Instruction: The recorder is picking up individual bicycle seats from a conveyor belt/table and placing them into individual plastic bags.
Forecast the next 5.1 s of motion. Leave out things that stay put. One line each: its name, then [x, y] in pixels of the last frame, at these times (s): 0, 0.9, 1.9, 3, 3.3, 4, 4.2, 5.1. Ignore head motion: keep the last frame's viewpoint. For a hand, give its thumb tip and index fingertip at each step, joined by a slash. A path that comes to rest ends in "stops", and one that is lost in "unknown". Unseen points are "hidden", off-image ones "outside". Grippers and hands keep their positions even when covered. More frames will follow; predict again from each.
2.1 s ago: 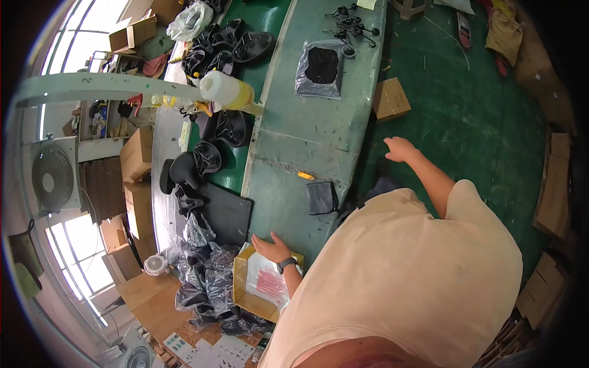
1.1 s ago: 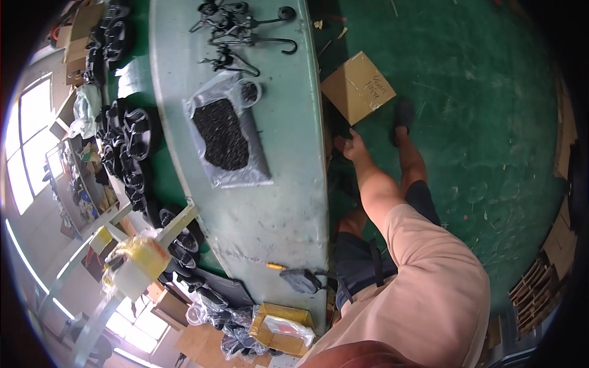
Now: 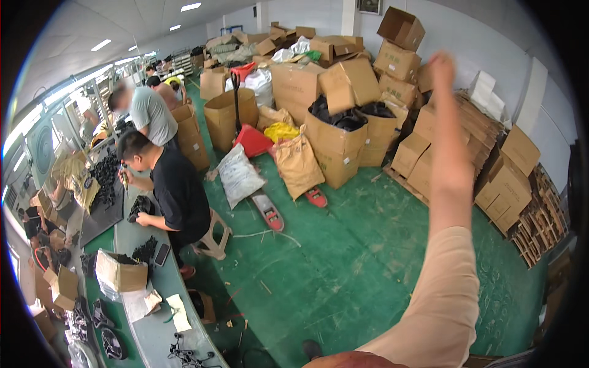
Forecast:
black bicycle seat: hidden [92, 339] [98, 335] [131, 324] stops
black bicycle seat: hidden [77, 308] [77, 308] [78, 314] [94, 326] [92, 334] stops
left hand: [277, 326]/[275, 324] outside [154, 363]/outside [156, 366]/outside [153, 365]/outside [147, 364]/outside stops
right hand: [444, 53]/[441, 56] [256, 350]/[254, 342] [96, 333]/[90, 328] [86, 320]/[77, 317] [93, 333]/[90, 331] outside unknown

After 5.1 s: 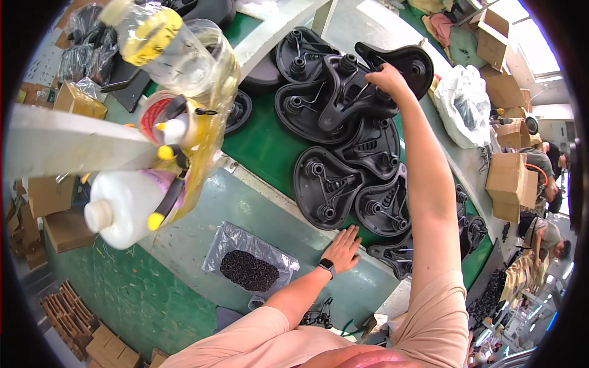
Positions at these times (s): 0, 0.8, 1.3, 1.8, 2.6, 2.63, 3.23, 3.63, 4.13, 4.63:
black bicycle seat: [354, 94] [307, 360] [214, 325] [114, 194] [78, 179] [79, 178] [26, 152] hidden hidden hidden
black bicycle seat: [403, 68] [333, 329] [228, 281] [149, 142] [148, 148] stops
left hand: [360, 256]/[360, 237] [227, 327]/[243, 328] [158, 304]/[167, 303] [136, 308]/[139, 309] [66, 208]/[68, 204] [65, 202]/[66, 197] [55, 108]/[48, 99] [64, 112]/[61, 99] stops
right hand: [370, 79]/[382, 68] [322, 364]/[320, 346] [218, 324]/[210, 303] [122, 189]/[134, 177] [93, 193]/[95, 165] [92, 197]/[95, 168] [35, 175]/[46, 162] [66, 34]/[80, 23] unknown

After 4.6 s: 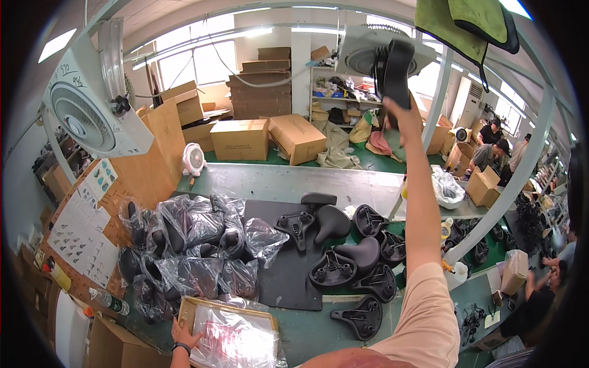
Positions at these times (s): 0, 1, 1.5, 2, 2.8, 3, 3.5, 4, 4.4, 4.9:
black bicycle seat: [394, 74] [335, 364] outside [256, 348] [246, 361] [240, 353] [228, 342] [177, 313] [153, 264] hidden
black bicycle seat: [362, 317] [362, 317] [362, 317] [362, 317] [362, 317] [362, 317] [362, 317] [362, 317] [362, 317] [348, 321]
clear plastic bag: hidden hidden hidden outside [227, 361] [210, 335] [214, 345] [187, 307] [152, 262] hidden
square box fan: [382, 53] [379, 69] [379, 69] [379, 69] [379, 69] [379, 69] [379, 69] [379, 69] hidden hidden
left hand: [203, 334]/[186, 321] [281, 351]/[272, 346] [262, 346]/[263, 344] [259, 356]/[261, 352] [201, 355]/[206, 353] [206, 333]/[212, 337] [245, 367]/[250, 363] [191, 332]/[194, 322] [157, 266]/[155, 264] [270, 352]/[267, 350]
right hand: [385, 102]/[397, 91] outside/[347, 361] outside [281, 366]/[269, 364] outside outside/[272, 355] [258, 367]/[257, 353] [219, 358]/[214, 335] [317, 341]/[326, 325] [340, 318]/[337, 302]

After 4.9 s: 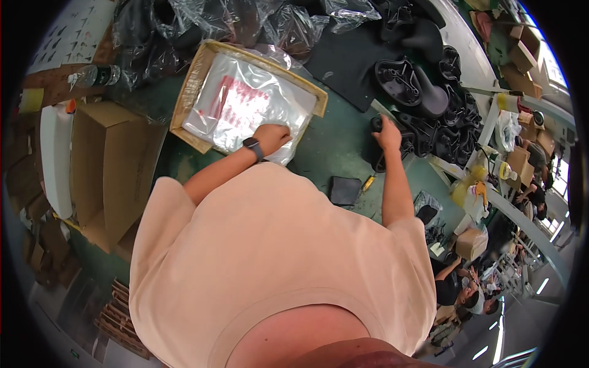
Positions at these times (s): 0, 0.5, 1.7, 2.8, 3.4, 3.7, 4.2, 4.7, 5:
black bicycle seat: [382, 145] [320, 178] [307, 184] [319, 133] [222, 13] hidden hidden hidden hidden
black bicycle seat: [398, 82] [398, 82] [398, 82] [398, 82] [392, 76] [396, 79] [349, 157] [354, 189] [328, 172]
clear plastic bag: hidden hidden [262, 170] [329, 130] [222, 11] hidden hidden hidden hidden
left hand: [290, 139]/[286, 134] [276, 121]/[277, 121] [225, 154]/[232, 150] [294, 156]/[295, 133] [215, 26]/[207, 18] [304, 132]/[300, 129] [285, 129]/[286, 128] [280, 126]/[278, 123] [258, 119]/[259, 114]
right hand: [376, 134]/[383, 116] [340, 206]/[330, 205] [320, 202]/[302, 188] [305, 174]/[329, 153] [412, 70]/[405, 69] [421, 84]/[407, 81] [329, 173]/[341, 173] [348, 215]/[331, 202] [320, 205]/[314, 186]

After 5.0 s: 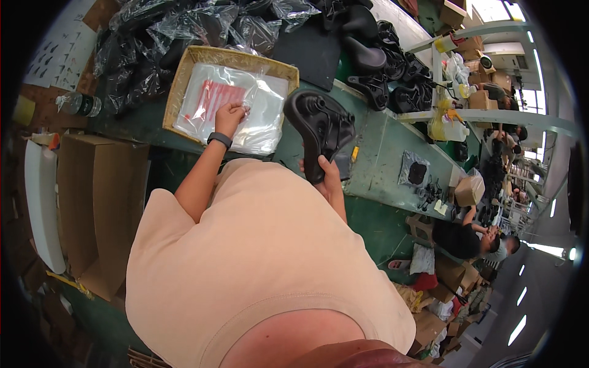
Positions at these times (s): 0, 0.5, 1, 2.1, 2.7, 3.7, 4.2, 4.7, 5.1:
black bicycle seat: [319, 127] [260, 91] [265, 124] [248, 108] [101, 18] hidden hidden hidden hidden
black bicycle seat: [371, 90] [371, 90] [371, 90] [371, 90] [371, 90] [369, 88] [345, 121] [325, 135] [314, 129]
clear plastic bag: [235, 109] [210, 107] [240, 77] [260, 104] [106, 11] hidden hidden hidden hidden
left hand: [245, 107]/[244, 104] [209, 124]/[214, 119] [271, 74]/[272, 70] [265, 141]/[261, 141] [108, 20]/[116, 15] [270, 122]/[263, 121] [266, 122]/[260, 120] [260, 121]/[256, 121] [244, 104]/[244, 104]
right hand: [322, 155]/[311, 145] [284, 115]/[264, 115] [276, 153]/[281, 116] [277, 138]/[283, 119] [276, 154]/[275, 125] [368, 79]/[377, 86] [351, 115]/[350, 124] [316, 138]/[343, 137] [302, 148]/[325, 149]

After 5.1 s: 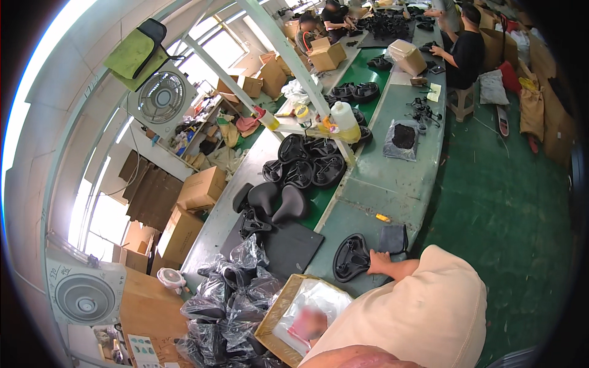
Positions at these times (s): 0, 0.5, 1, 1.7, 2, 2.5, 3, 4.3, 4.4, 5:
black bicycle seat: [353, 258] [318, 266] [311, 259] [313, 277] [292, 261] [257, 291] [255, 287] stops
dark grey bicycle seat: [291, 204] [291, 204] [291, 204] [291, 204] [291, 204] [291, 204] [306, 220] [366, 270] [367, 271] [297, 295]
clear plastic bag: [311, 315] [314, 313] [313, 315] [300, 276] [296, 254] [259, 291] [255, 287] stops
left hand: [316, 310]/[316, 309] [306, 308]/[311, 308] [272, 326]/[275, 321] [315, 281]/[303, 275] [300, 275]/[298, 270] [251, 312]/[248, 314] [313, 295]/[309, 295] [321, 308]/[319, 306] [319, 308]/[318, 307] [319, 309]/[324, 307]
right hand: [368, 271]/[374, 248] [338, 285]/[333, 274] [336, 274]/[328, 279] [336, 278]/[332, 271] [311, 282]/[313, 264] [307, 210]/[317, 194] [313, 221]/[327, 212] [377, 278]/[373, 259] [379, 279]/[377, 260] [318, 292]/[316, 303]

